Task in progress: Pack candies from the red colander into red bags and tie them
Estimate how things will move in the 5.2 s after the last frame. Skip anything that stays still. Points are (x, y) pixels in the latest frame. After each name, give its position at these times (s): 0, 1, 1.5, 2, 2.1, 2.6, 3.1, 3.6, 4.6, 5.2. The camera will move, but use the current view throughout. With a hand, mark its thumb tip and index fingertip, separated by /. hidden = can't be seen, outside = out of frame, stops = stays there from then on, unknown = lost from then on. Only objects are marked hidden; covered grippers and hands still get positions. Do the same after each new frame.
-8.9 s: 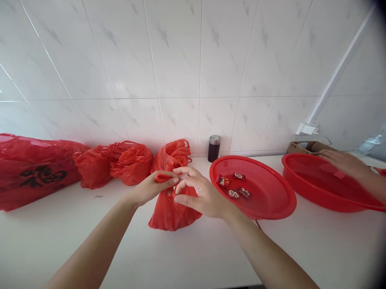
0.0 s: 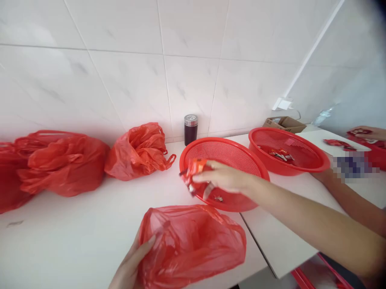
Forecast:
small red plastic bag: (190, 245) hidden hidden (172, 262) (170, 261) (160, 267) outside outside (107, 275) outside
handful of wrapped candies: (195, 173) (187, 228) (187, 228) hidden hidden hidden hidden hidden hidden hidden
handful of wrapped candies: (217, 197) (217, 197) (204, 182) (152, 253) (151, 258) hidden hidden hidden hidden hidden

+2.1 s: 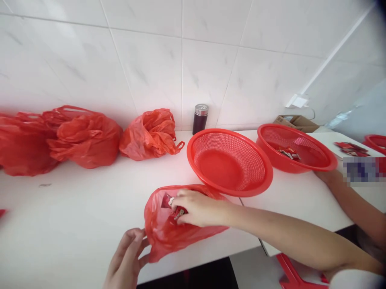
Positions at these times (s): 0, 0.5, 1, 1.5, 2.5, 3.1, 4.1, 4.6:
small red plastic bag: (178, 225) (171, 226) (137, 235) (101, 245) (133, 220) (112, 248) (134, 243) (146, 226)
left hand: (146, 232)/(147, 238) (106, 225)/(99, 230) outside outside (95, 172)/(74, 195) (120, 178)/(111, 198) (140, 169)/(145, 190) (145, 192)/(151, 191)
right hand: (182, 221)/(173, 214) (218, 221)/(221, 216) (225, 172)/(225, 176) (211, 152)/(201, 161) (181, 223)/(178, 225) (175, 211)/(171, 194) (160, 174)/(156, 179) (162, 180)/(144, 173)

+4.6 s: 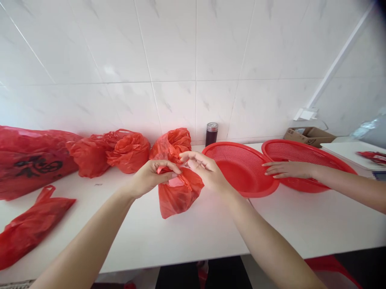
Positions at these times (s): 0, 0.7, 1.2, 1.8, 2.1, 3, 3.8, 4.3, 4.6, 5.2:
small red plastic bag: (179, 193) (184, 202) (185, 198) (188, 197) (187, 196) (187, 193) (192, 190) (189, 190) (186, 196) (94, 201)
left hand: (177, 175)/(180, 177) (171, 186)/(178, 178) (152, 201)/(159, 205) (179, 189)/(180, 190) (178, 186)/(178, 190) (178, 185)/(176, 190) (180, 183)/(184, 182) (155, 185)/(148, 180) (186, 189)/(183, 191) (102, 191)/(103, 198)
right hand: (188, 164)/(179, 161) (191, 168)/(190, 173) (209, 162)/(213, 164) (191, 182)/(191, 184) (193, 179)/(193, 182) (194, 178)/(195, 181) (202, 171)/(201, 169) (197, 174)/(199, 165) (192, 184)/(189, 175) (195, 180)/(196, 179)

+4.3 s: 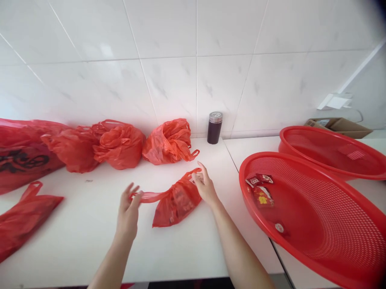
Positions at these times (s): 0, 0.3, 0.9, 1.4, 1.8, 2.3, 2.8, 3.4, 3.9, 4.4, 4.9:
small red plastic bag: (178, 202) (176, 208) (51, 225) outside outside (21, 237) outside outside outside stops
small red plastic bag: hidden hidden hidden hidden hidden hidden hidden hidden (178, 146) (200, 140) (183, 178)
left hand: (141, 190)/(135, 182) (179, 193)/(177, 194) (68, 202)/(75, 207) outside outside (33, 222)/(18, 230) outside outside (136, 182)/(139, 163) (174, 157)/(176, 140) (172, 180)/(173, 176)
right hand: (193, 175)/(196, 164) (187, 187)/(184, 176) (192, 181)/(193, 179) (192, 183)/(195, 180) (195, 182)/(197, 179) (194, 183)/(196, 180) (193, 182)/(196, 180) (191, 182)/(194, 181) (179, 145)/(181, 142) (209, 133)/(208, 135) (198, 155)/(202, 156)

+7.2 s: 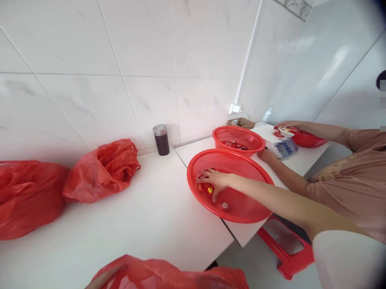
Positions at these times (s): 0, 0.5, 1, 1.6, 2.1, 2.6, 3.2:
small red plastic bag: hidden hidden (174, 242) (162, 253) (161, 252) (160, 250) outside
handful of red candy packets: (206, 183) (199, 173) (202, 169) (173, 233) stops
few small wrapped candies: (225, 206) (225, 206) (225, 206) (225, 206) (200, 181) (195, 167) outside
right hand: (216, 200)/(198, 182) (200, 178)/(196, 174) (198, 162)/(199, 161) (194, 185)/(190, 185) (204, 191)/(199, 178) (191, 175)/(187, 173) (198, 220)/(178, 218)

